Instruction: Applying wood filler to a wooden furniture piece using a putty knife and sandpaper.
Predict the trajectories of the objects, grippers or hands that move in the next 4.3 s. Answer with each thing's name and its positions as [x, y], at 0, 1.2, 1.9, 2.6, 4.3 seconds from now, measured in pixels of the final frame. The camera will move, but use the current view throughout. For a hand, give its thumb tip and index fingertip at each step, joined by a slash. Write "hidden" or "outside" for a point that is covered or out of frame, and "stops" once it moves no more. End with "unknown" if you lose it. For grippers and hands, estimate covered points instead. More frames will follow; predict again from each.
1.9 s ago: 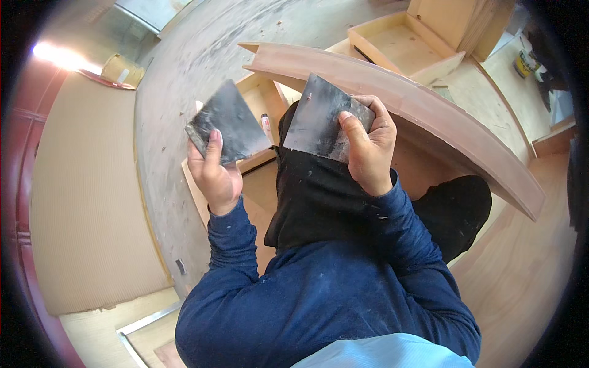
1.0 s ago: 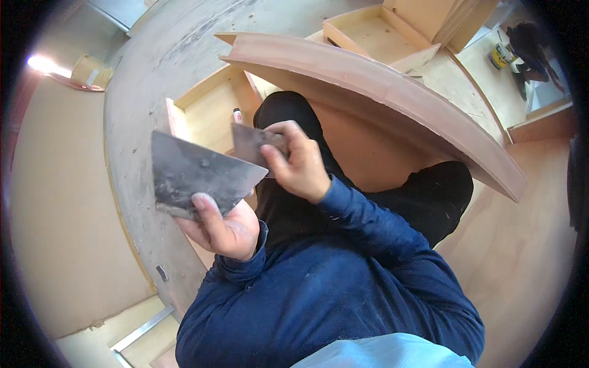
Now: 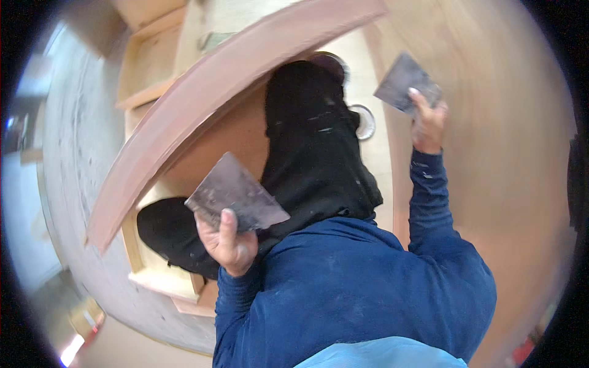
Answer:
metal putty scraper: [235, 196] [251, 167] [164, 288] [218, 260] hidden
metal putty scraper: [408, 86] [378, 77] [202, 171] hidden hidden
white hardener tube with red lettering: [171, 229] [171, 229] [171, 229] [171, 229] [151, 265]
black screw cap: [160, 221] [160, 221] [160, 221] [160, 221] [142, 245]
left hand: [226, 212]/[207, 187] [240, 178]/[231, 154] [177, 288]/[172, 282] [172, 246]/[165, 254] [154, 278]/[155, 276]
right hand: [412, 98]/[412, 86] [388, 76]/[387, 75] [213, 163]/[202, 157] [252, 140]/[244, 131] [205, 205]/[195, 194]

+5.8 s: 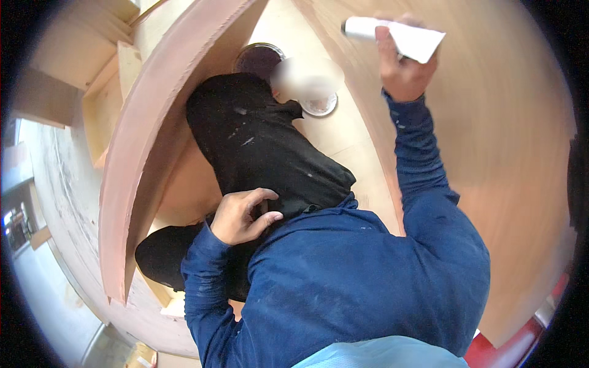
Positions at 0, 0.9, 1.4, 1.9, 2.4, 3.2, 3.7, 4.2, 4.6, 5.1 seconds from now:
white hardener tube with red lettering: [398, 37] [430, 26] [326, 145] [325, 133] [324, 120] [310, 114] [314, 120] [364, 58] [372, 71] [381, 89]
black screw cap: [345, 28] hidden hidden hidden [303, 128] hidden hidden hidden hidden hidden
left hand: [279, 215]/[273, 197] [284, 204]/[275, 200] [265, 206]/[260, 201] [261, 216]/[255, 213] [266, 216]/[260, 212] [262, 215]/[256, 214] [258, 218]/[253, 217] [258, 218]/[253, 215] [256, 221]/[252, 218] [257, 217]/[253, 211]
right hand: [374, 31]/[393, 32] [399, 18]/[402, 16] [320, 137]/[329, 131] outside [326, 112]/[332, 107] [299, 113]/[312, 107] [308, 119]/[315, 107] [315, 43]/[302, 31] [290, 139]/[300, 132] [314, 71]/[313, 56]

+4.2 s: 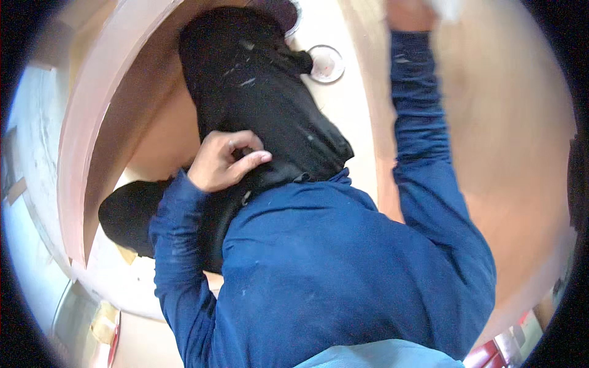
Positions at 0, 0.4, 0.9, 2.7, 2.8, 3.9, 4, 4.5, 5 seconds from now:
white hardener tube with red lettering: [446, 9] [454, 21] [463, 38] [360, 69] [337, 84] [341, 60] [377, 6] [336, 109] [485, 48]
left hand: [267, 157]/[259, 154] [264, 161]/[256, 157] [268, 155]/[266, 145] [271, 125]/[271, 93] [270, 128]/[270, 96] [272, 122]/[276, 90] unknown
right hand: outside [304, 84]/[316, 80] [383, 2]/outside [347, 59]/[354, 51] [327, 76]/[335, 68] [327, 52]/[330, 49] [351, 10]/[353, 5] [318, 89]/[321, 83] outside

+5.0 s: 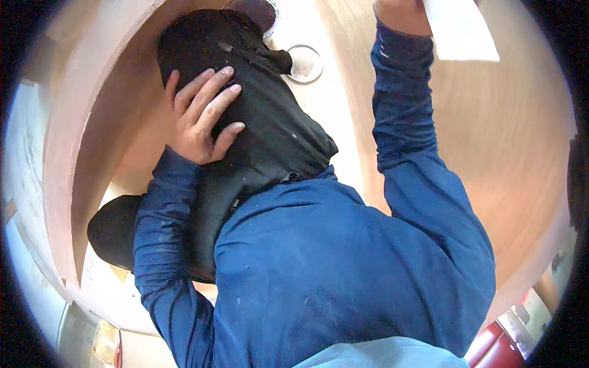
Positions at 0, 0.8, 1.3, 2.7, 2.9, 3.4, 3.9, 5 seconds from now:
white hardener tube with red lettering: [457, 26] [456, 8] [297, 85] [284, 71] [200, 113] [157, 140] [174, 104] [189, 80]
black screw cap: hidden hidden hidden [174, 112] [139, 164] [119, 190] [118, 168] [133, 166]
left hand: [237, 120]/[238, 86] [236, 120]/[233, 87] [236, 125]/[234, 93] [185, 153]/[131, 96] [169, 178]/[117, 137] [154, 234]/[111, 192] [136, 194]/[79, 172] [131, 172]/[110, 132]
right hand: outside outside [280, 78]/[295, 69] [325, 97]/[266, 1] [245, 128]/[174, 44] [170, 160]/[147, 102] [189, 95]/[158, 67] [210, 44]/[170, 52]

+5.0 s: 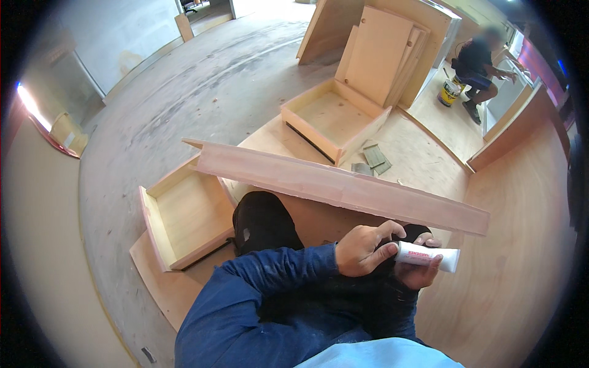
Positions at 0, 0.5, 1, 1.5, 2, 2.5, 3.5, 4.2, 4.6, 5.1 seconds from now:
white hardener tube with red lettering: [426, 256] [428, 255] [429, 255] [430, 255] [431, 256] [432, 255] [431, 256] [427, 256] [437, 259] [470, 295]
black screw cap: [394, 250] [396, 248] [397, 247] [398, 249] [398, 248] [398, 249] [398, 249] [392, 248] [382, 249] [388, 267]
left hand: [398, 252]/[400, 231] [397, 256]/[398, 225] [392, 259]/[401, 218] [398, 257]/[401, 225] [399, 258]/[404, 228] [395, 261]/[403, 229] [390, 258]/[403, 222] [392, 255]/[400, 230] [384, 240]/[389, 224] [394, 255]/[399, 249]
right hand: [444, 258]/[431, 242] [444, 256]/[431, 241] [447, 254]/[434, 240] [448, 256]/[434, 240] [448, 256]/[435, 240] [449, 257]/[436, 241] [448, 257]/[435, 241] [443, 259]/[431, 245] [454, 264]/[444, 247] [483, 296]/[476, 291]

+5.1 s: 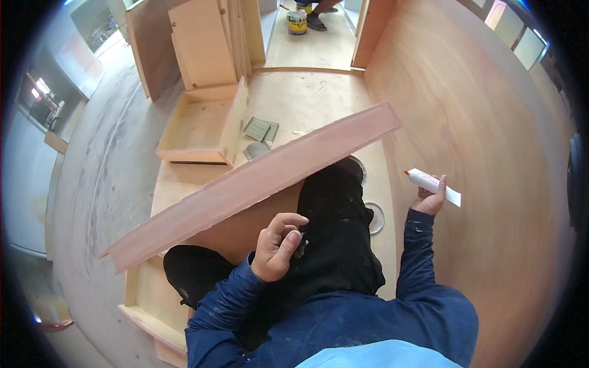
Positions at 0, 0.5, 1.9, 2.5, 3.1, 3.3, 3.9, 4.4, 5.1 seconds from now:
white hardener tube with red lettering: [433, 186] [402, 209] [390, 213] [392, 213] [395, 216] [396, 217] [410, 189] [356, 195] [333, 210]
black screw cap: [300, 245] [333, 261] [332, 257] [333, 257] [332, 257] [332, 257] [327, 236] [304, 222] [275, 236]
left hand: [296, 231]/[300, 219] [327, 247]/[338, 250] [327, 243]/[337, 247] [329, 243]/[337, 246] [329, 243]/[337, 245] [329, 244]/[338, 244] [328, 247]/[325, 225] [305, 231]/[300, 206] [276, 251]/[267, 238]
right hand: [447, 179]/[436, 178] [410, 198]/[402, 205] [377, 211]/[385, 211] [379, 211]/[387, 212] [383, 211]/[386, 212] [385, 211]/[387, 212] [415, 189]/[406, 182] [352, 215]/[335, 187] [303, 234]/[300, 213]

